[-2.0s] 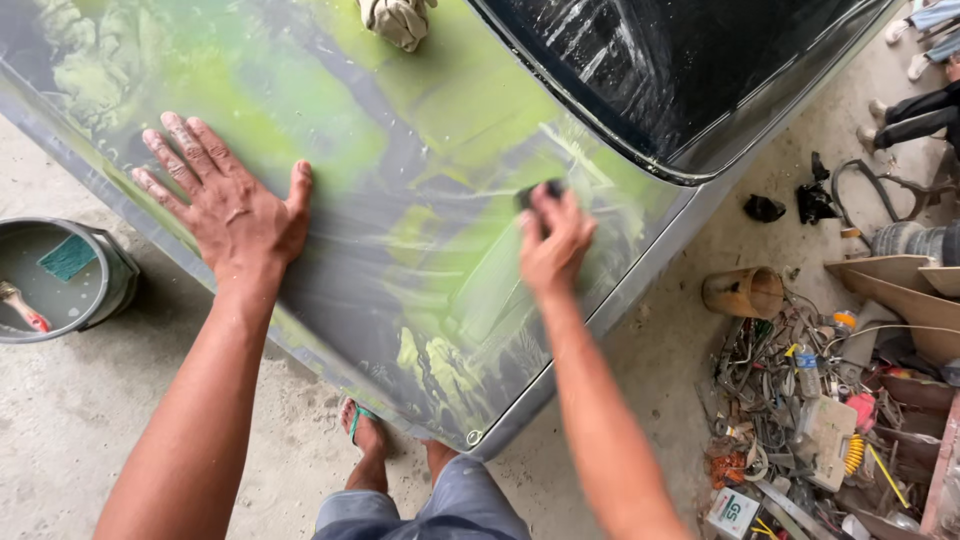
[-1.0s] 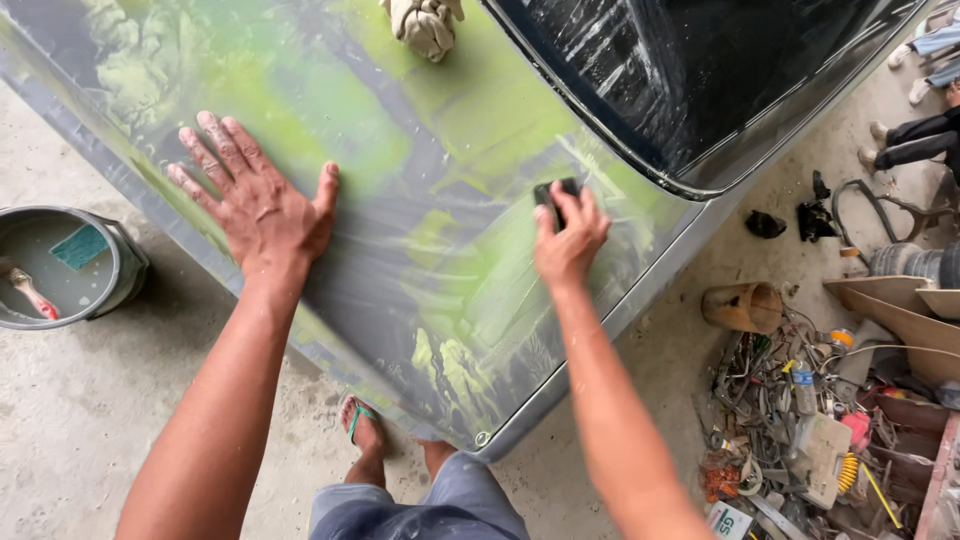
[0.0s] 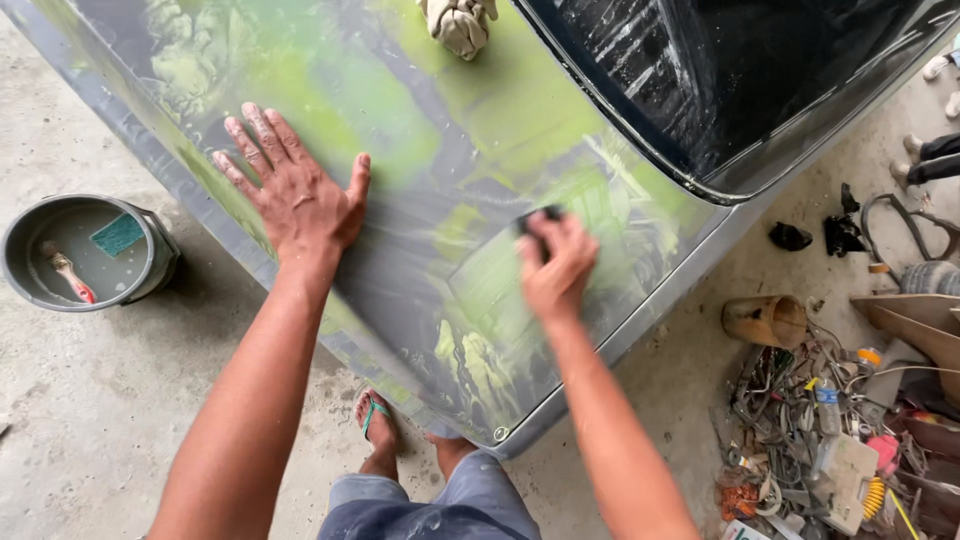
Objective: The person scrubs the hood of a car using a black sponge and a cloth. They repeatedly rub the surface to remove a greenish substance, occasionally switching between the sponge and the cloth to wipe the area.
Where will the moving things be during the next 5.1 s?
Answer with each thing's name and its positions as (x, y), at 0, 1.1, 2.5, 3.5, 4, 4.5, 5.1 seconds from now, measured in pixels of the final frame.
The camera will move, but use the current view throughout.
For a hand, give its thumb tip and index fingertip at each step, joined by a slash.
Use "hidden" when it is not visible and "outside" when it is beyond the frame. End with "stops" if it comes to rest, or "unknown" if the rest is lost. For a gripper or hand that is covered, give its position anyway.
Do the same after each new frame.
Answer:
black sponge: (540, 226) (560, 244) (525, 240) (515, 270) (586, 193) stops
left hand: (363, 153)/(266, 107) (367, 152)/(270, 107) (367, 152)/(271, 107) (371, 151)/(272, 104) (371, 146)/(272, 99) (373, 172)/(279, 147) (387, 193)/(295, 171)
right hand: (525, 240)/(535, 221) (545, 257)/(556, 238) (513, 259)/(520, 239) (502, 292)/(505, 271) (573, 210)/(582, 184) (576, 214)/(579, 186) (583, 220)/(580, 200)

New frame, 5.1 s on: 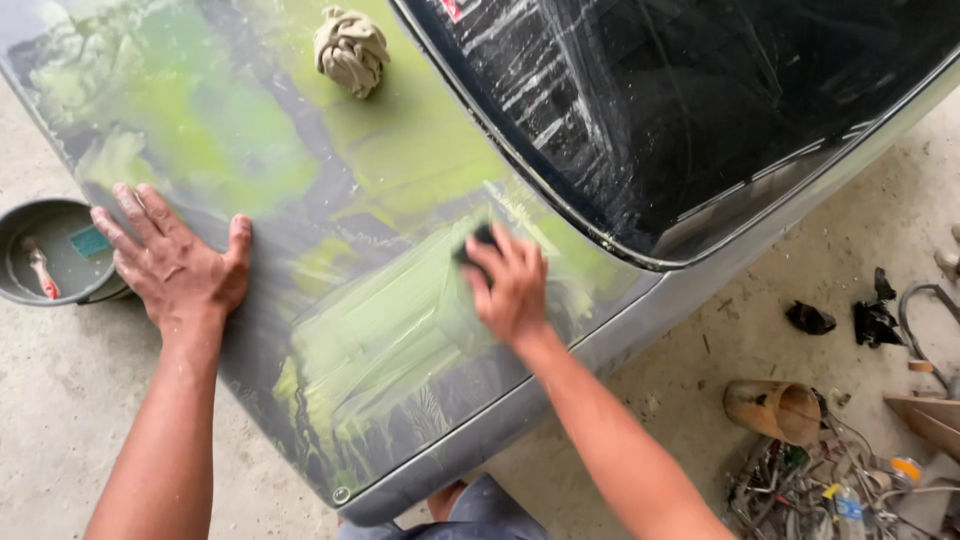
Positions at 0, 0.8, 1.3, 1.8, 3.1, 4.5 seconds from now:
black sponge: (475, 247) (447, 226) (439, 279) (466, 241) (359, 333) (343, 355)
right hand: (468, 270)/(465, 248) (442, 253)/(438, 227) (443, 308)/(431, 287) (466, 268)/(460, 247) (354, 365)/(350, 344) (337, 389)/(334, 367)

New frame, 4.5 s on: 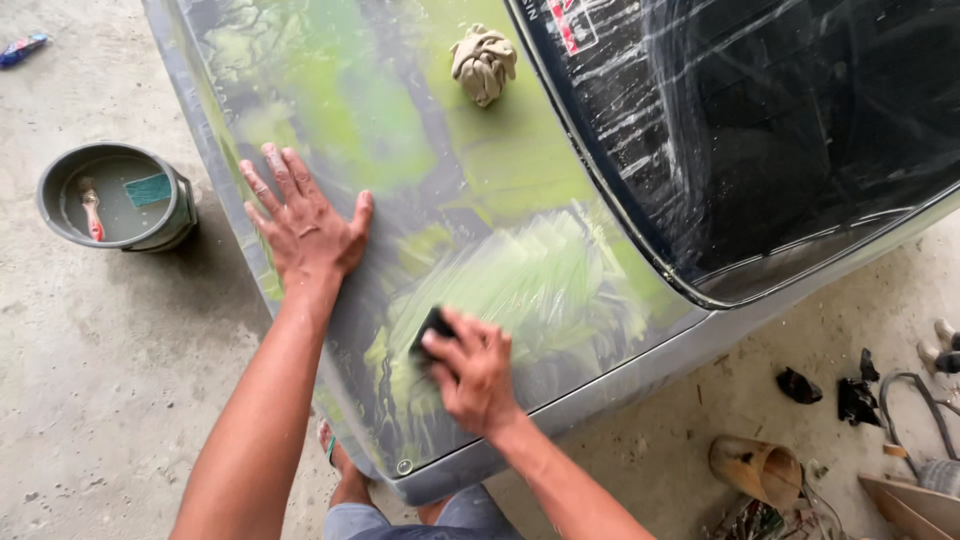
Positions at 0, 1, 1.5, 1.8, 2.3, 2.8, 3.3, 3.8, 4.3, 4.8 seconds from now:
black sponge: (434, 333) (543, 236) (497, 315) (541, 273) (564, 286) (569, 279) (564, 279) (577, 240) (656, 473) (675, 481)
left hand: (366, 200)/(288, 154) (369, 201)/(290, 153) (368, 193)/(285, 150) (366, 193)/(285, 148) (373, 194)/(290, 151) (372, 192)/(289, 149) (375, 192)/(291, 149) (385, 202)/(300, 152) (581, 255)/(537, 201) (622, 322)/(599, 257)
right hand: (425, 362)/(423, 342) (529, 256)/(538, 237) (493, 345)/(491, 322) (542, 298)/(536, 268) (561, 305)/(560, 289) (565, 298)/(564, 280) (560, 301)/(560, 284) (565, 260)/(571, 238) (649, 476)/(656, 461) (670, 481)/(680, 470)

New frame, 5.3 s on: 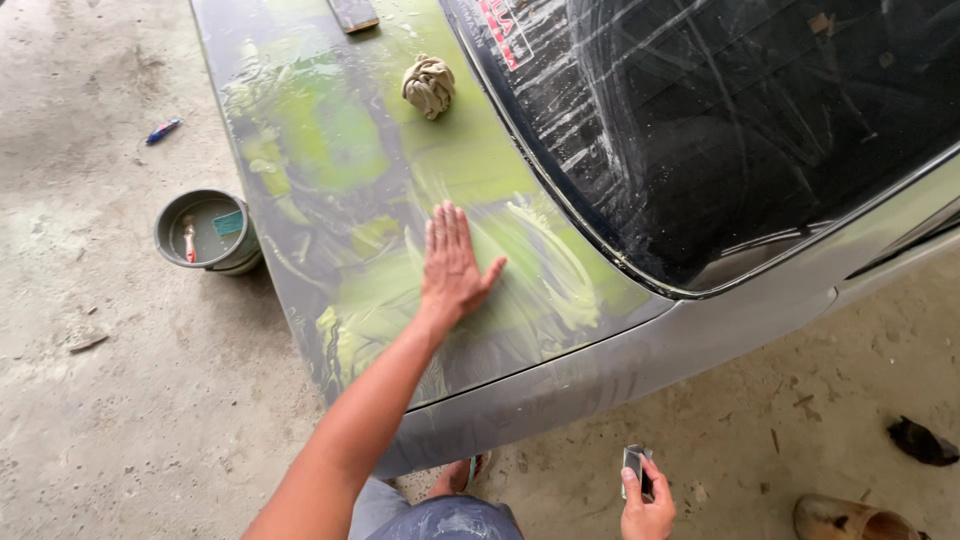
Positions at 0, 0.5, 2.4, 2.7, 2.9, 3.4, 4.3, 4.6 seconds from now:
black sponge: (636, 469) (627, 430) (650, 497) (518, 480) outside outside (437, 537) outside
crumpled beige cloth: (429, 85) (429, 85) (249, 295) (390, 278) (453, 272) (482, 335) (482, 345) (423, 109)
left hand: (505, 256)/(458, 209) (516, 354)/(485, 294) (224, 277)/(248, 267) (369, 314)/(382, 262) (453, 312)/(472, 280) (470, 342)/(488, 340) (485, 337)/(496, 329) (447, 168)/(433, 108)
right hand: (630, 471)/(643, 459) (617, 434)/(631, 418) (620, 515)/(654, 513) (493, 489)/(523, 480) outside outside (413, 534)/outside (422, 539)/outside

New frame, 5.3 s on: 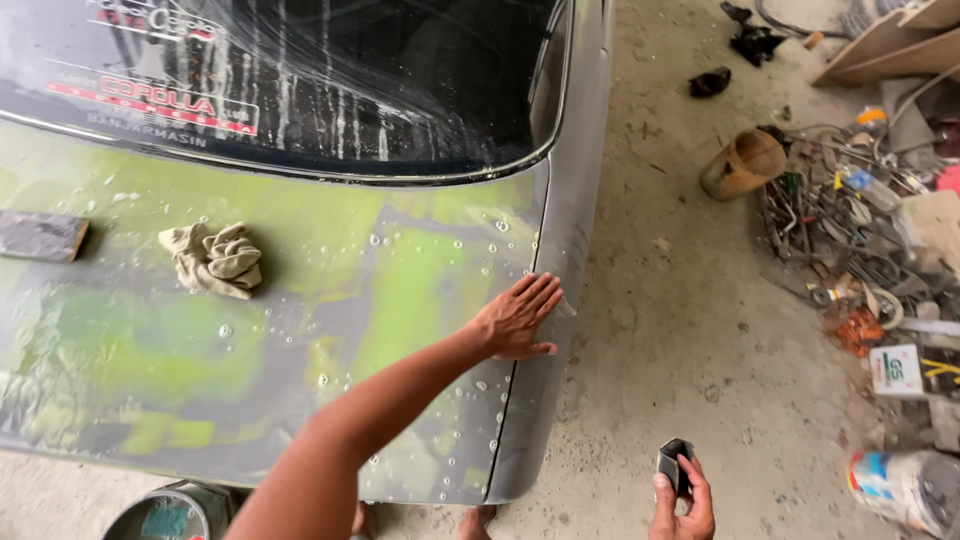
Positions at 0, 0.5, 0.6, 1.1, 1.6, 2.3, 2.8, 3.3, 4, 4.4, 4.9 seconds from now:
black sponge: (675, 465) (605, 534) (587, 537) (502, 447) (457, 361) (444, 300) (418, 348) (413, 397) (432, 402) (451, 383) (421, 387)
crumpled beige cloth: (214, 258) (214, 258) (214, 258) (214, 258) (214, 258) (243, 251) (240, 241) (240, 250) stops
left hand: (557, 353)/(563, 292) (454, 362)/(490, 311) (431, 361)/(470, 311) (319, 359)/(353, 304) (412, 420)/(437, 352) (251, 230)/(247, 194) (240, 222)/(241, 194) (241, 224)/(242, 199) stops
right hand: (661, 477)/(680, 461) (587, 539)/(618, 533) (567, 539)/(598, 532) (479, 460)/(513, 446) (433, 361)/(468, 341) (427, 319)/(431, 300) (403, 363)/(416, 346) (401, 407)/(415, 389) (418, 415)/(434, 396) (433, 402)/(445, 383) (410, 405)/(423, 387)

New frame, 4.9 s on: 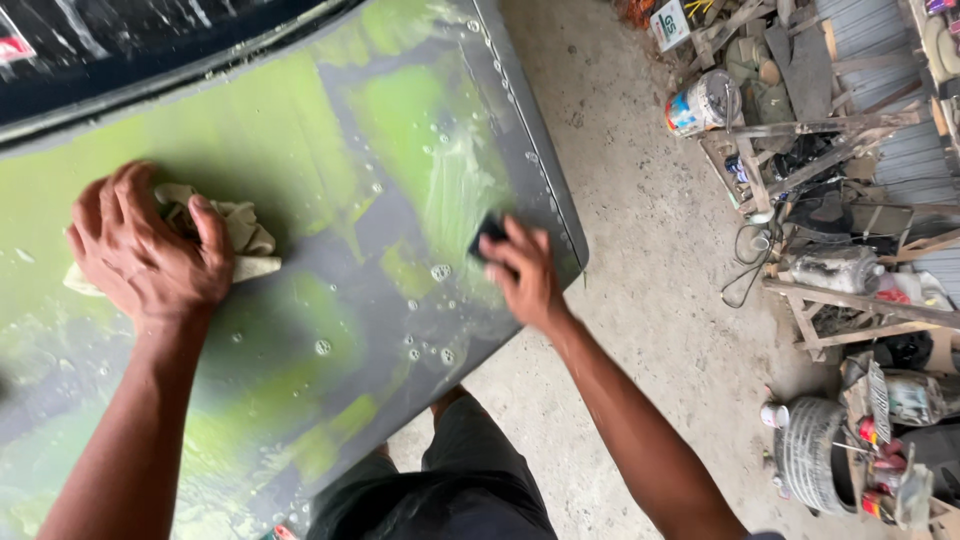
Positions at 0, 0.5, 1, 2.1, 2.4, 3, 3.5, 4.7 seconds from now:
black sponge: (489, 240) (488, 254) (484, 203) (474, 217) (471, 209) (456, 241) (430, 136) (400, 112)
right hand: (493, 260)/(488, 240) (496, 274)/(485, 257) (488, 233)/(474, 218) (484, 242)/(469, 229) (479, 228)/(465, 217) (467, 259)/(450, 247) (438, 172)/(422, 152) (402, 144)/(395, 121)

